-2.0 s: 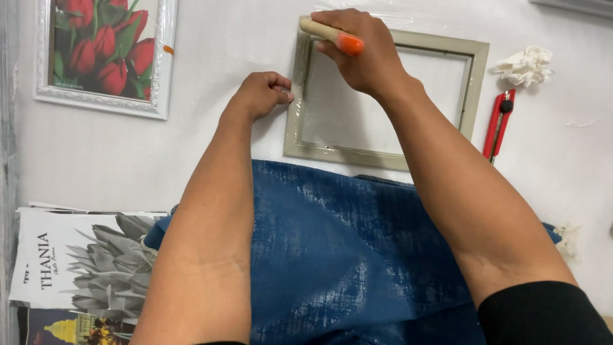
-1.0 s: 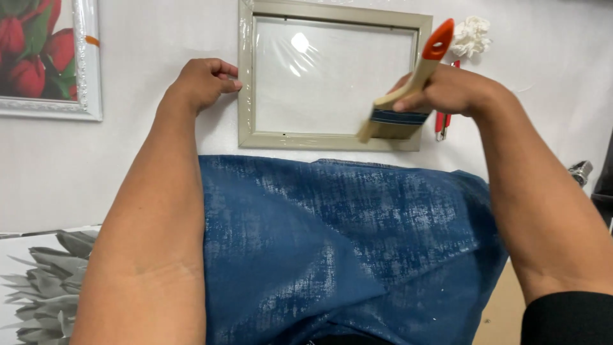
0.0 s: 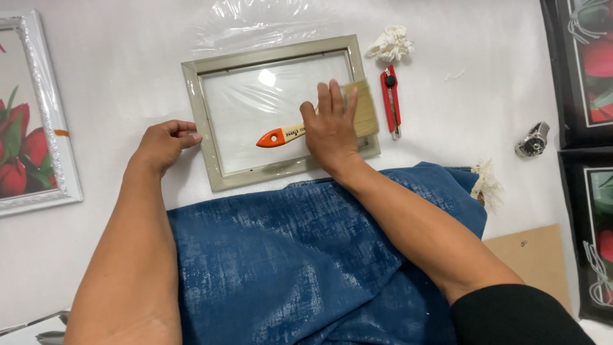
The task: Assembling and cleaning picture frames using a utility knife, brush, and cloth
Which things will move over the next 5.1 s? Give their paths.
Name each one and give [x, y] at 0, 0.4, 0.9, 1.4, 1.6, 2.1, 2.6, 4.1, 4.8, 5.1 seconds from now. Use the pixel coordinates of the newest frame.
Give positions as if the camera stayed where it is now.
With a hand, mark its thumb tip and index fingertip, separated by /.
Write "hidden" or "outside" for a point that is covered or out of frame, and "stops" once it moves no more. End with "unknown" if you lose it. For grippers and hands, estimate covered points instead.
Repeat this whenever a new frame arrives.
wide paintbrush with orange-tipped wooden handle: [316, 125] [282, 83] [318, 89] [315, 100] [290, 121] [256, 121] [226, 121] [328, 68] [428, 115] [418, 128]
left hand: [200, 141]/[195, 131] [195, 139]/[195, 131] [194, 142]/[193, 133] [197, 142]/[192, 134] [197, 143]/[193, 134] [198, 145]/[195, 136] [195, 146]/[194, 137] [196, 140]/[197, 133] [189, 149]/[187, 147] [183, 139]/[185, 144]
right hand: [315, 113]/[309, 110] [288, 79]/[278, 69] [302, 89]/[315, 66] [294, 103]/[288, 84] [275, 119]/[267, 106] [239, 119]/[226, 107] [205, 118]/[190, 110] [326, 58]/[325, 64] [443, 110]/[446, 100] [437, 94]/[443, 76]

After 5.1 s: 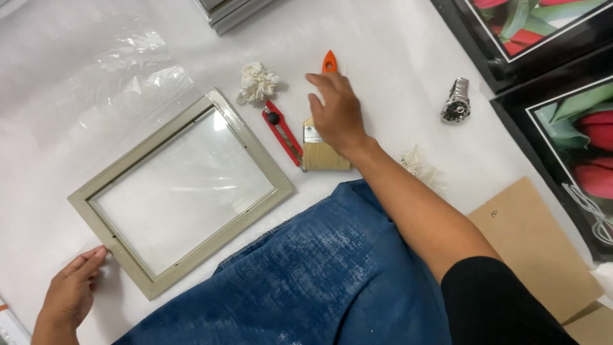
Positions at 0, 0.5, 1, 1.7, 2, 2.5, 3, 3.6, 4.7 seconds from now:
crumpled white cloth: [257, 83] [251, 73] [162, 189] [124, 205] [133, 205] [135, 212] [134, 218] [130, 219] [145, 215]
left hand: [99, 249]/[107, 250] [97, 245]/[105, 244] [110, 225]/[89, 209] [95, 219]/[99, 213] [118, 225]/[103, 194] [137, 223]/[98, 196] [103, 222]/[122, 207] [109, 213]/[106, 213] [153, 226]/[133, 200]
right hand: [314, 96]/[308, 76] [261, 80]/[255, 73] [173, 183]/[162, 171] [153, 198]/[157, 170] [157, 196]/[161, 174] [145, 196]/[152, 186] [141, 205]/[151, 187] [140, 198]/[145, 196] [148, 192]/[156, 192]

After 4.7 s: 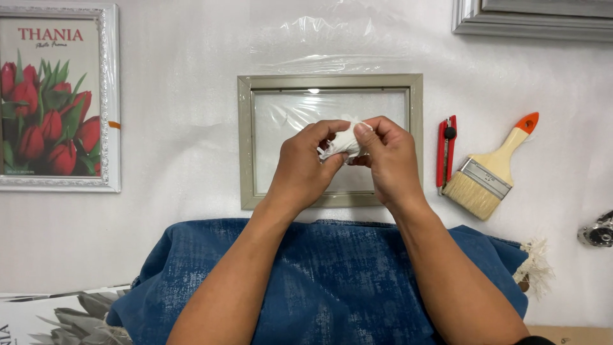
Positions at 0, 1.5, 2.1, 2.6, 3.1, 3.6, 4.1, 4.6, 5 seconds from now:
crumpled white cloth: [344, 143] [353, 138] [348, 145] [419, 81] [322, 81] [255, 90] [308, 126] [341, 164] [249, 77]
left hand: [344, 157]/[347, 124] [354, 156]/[342, 133] [353, 166]/[345, 122] [256, 135]/[250, 126] [257, 137]/[253, 126] [254, 131]/[254, 126] [251, 135]/[249, 128] [248, 137]/[246, 128] [237, 134]/[239, 130]
right hand: [360, 125]/[358, 127] [359, 134]/[353, 135] [351, 137]/[353, 138] [419, 85]/[426, 75] [322, 83]/[325, 74] [266, 94]/[260, 87] [313, 120]/[313, 124] [339, 169]/[341, 156] [263, 83]/[254, 80]

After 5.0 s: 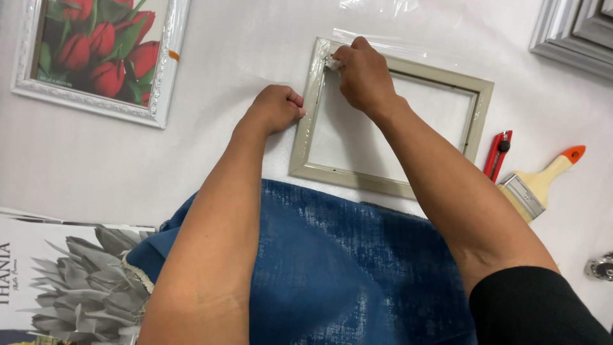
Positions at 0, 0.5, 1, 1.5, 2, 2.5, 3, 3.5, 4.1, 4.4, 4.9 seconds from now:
crumpled white cloth: [333, 61] [339, 164] [481, 123] [447, 177] [355, 119] [411, 146] [356, 143] [438, 177] [342, 90] [423, 96] [448, 102]
right hand: [346, 70]/[336, 65] [352, 159]/[341, 163] [482, 132]/[478, 121] [444, 180]/[446, 171] [358, 131]/[363, 121] [411, 155]/[411, 145] [367, 144]/[359, 143] [441, 180]/[440, 174] [346, 98]/[345, 94] [433, 98]/[429, 96] [448, 112]/[452, 106]

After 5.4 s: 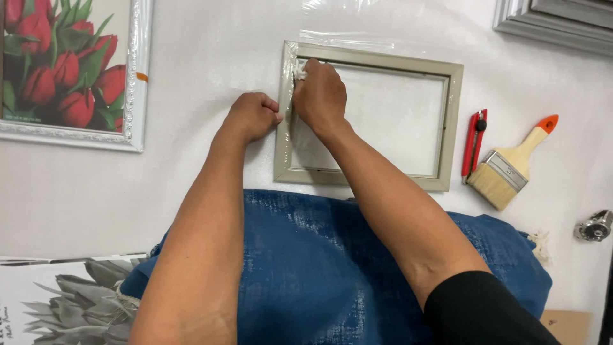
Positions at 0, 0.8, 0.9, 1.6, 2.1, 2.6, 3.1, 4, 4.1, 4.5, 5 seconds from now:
crumpled white cloth: [301, 72] [451, 122] [441, 124] [312, 99] [445, 139] [349, 121] [377, 125] [304, 133] [317, 135] [454, 156] [404, 165]
left hand: [281, 123]/[278, 116] [299, 131]/[289, 113] [302, 137]/[291, 102] [277, 166]/[294, 94] [268, 145]/[284, 92] [272, 188]/[282, 96] [275, 188]/[284, 97] [275, 185]/[287, 109] [275, 186]/[287, 109] [283, 190]/[286, 106] [276, 186]/[285, 107]
right hand: [309, 84]/[310, 77] [455, 132]/[458, 125] [445, 138]/[447, 130] [321, 116]/[323, 105] [451, 145]/[450, 136] [353, 128]/[353, 120] [382, 134]/[381, 125] [313, 140]/[313, 133] [325, 143]/[326, 135] [455, 162]/[456, 153] [408, 169]/[408, 161]

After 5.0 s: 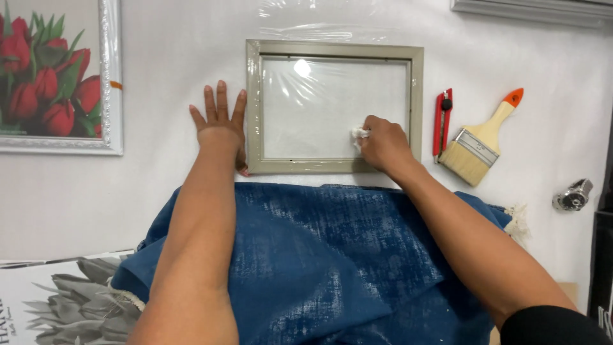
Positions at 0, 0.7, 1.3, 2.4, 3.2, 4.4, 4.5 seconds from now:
crumpled white cloth: [359, 136] [353, 137] [394, 67] [356, 130] [333, 139] [314, 60] [308, 85]
right hand: [362, 140]/[363, 132] [355, 146]/[359, 133] [410, 66]/[398, 59] [373, 125]/[360, 125] [349, 133]/[336, 132] [330, 64]/[319, 59] [326, 90]/[315, 84]

